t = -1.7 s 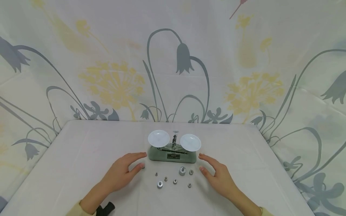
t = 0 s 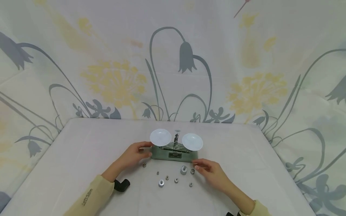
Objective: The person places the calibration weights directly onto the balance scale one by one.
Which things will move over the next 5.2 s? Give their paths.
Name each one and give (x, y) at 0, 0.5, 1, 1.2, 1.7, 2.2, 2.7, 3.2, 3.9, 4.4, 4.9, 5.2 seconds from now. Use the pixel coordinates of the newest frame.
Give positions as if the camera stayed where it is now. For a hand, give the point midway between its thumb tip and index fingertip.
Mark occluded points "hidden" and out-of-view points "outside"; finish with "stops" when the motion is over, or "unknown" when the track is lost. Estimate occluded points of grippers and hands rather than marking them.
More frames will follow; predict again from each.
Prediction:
medium silver calibration weight: (192, 172) (192, 172) (193, 172) (193, 172) (192, 172) (192, 172) (193, 170) (194, 170) (196, 167) (198, 164) (199, 157) (201, 151)
right hand: (194, 164) (193, 169) (194, 171) (194, 171) (193, 172) (193, 171) (194, 170) (195, 169) (196, 166) (198, 163) (200, 157) (202, 150)

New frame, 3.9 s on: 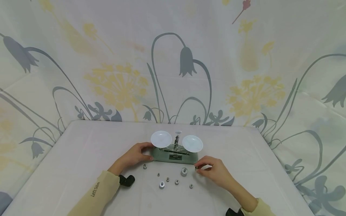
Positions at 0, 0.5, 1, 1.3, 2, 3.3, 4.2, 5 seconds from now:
medium silver calibration weight: (196, 168) (198, 165) (200, 158) (201, 152) (198, 144) (190, 140) stops
right hand: (196, 168) (198, 164) (200, 158) (202, 152) (199, 144) (191, 141) (191, 140) (198, 138)

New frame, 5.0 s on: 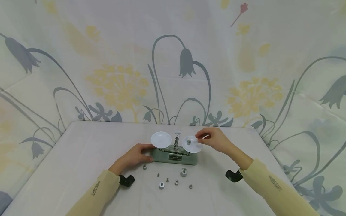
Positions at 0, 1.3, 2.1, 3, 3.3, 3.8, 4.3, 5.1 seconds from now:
right hand: (198, 139) (205, 153) (194, 166) (185, 172) (184, 173) (183, 173) (184, 172) (189, 169)

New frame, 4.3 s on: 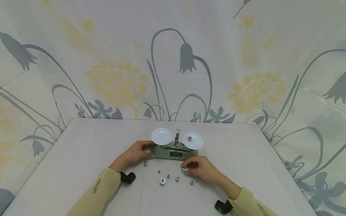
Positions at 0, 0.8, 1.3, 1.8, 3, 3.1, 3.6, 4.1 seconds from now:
large silver calibration weight: (185, 169) (189, 167) (194, 163) (199, 159) (210, 147) (210, 145) (211, 140) (209, 136)
right hand: (185, 169) (190, 165) (193, 163) (199, 158) (211, 146) (211, 145) (212, 140) (209, 136)

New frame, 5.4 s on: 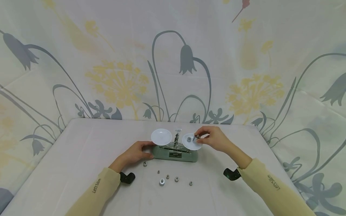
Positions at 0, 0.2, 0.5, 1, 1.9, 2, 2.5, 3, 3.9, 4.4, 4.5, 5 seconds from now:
right hand: (197, 139) (196, 140) (195, 140) (194, 140) (198, 138) (200, 138) (205, 142) (208, 150) (198, 169) (195, 176) (194, 177) (192, 182)

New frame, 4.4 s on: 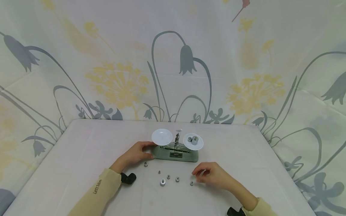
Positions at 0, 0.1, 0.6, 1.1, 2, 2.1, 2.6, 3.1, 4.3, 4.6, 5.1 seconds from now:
small silver calibration weight: (191, 184) (191, 184) (192, 183) (192, 183) (193, 181) (194, 180) (196, 174) (199, 167) (203, 149) (201, 146) (199, 144)
right hand: (195, 176) (195, 177) (193, 182) (192, 184) (194, 180) (195, 179) (197, 173) (200, 166) (204, 148) (203, 145) (200, 144)

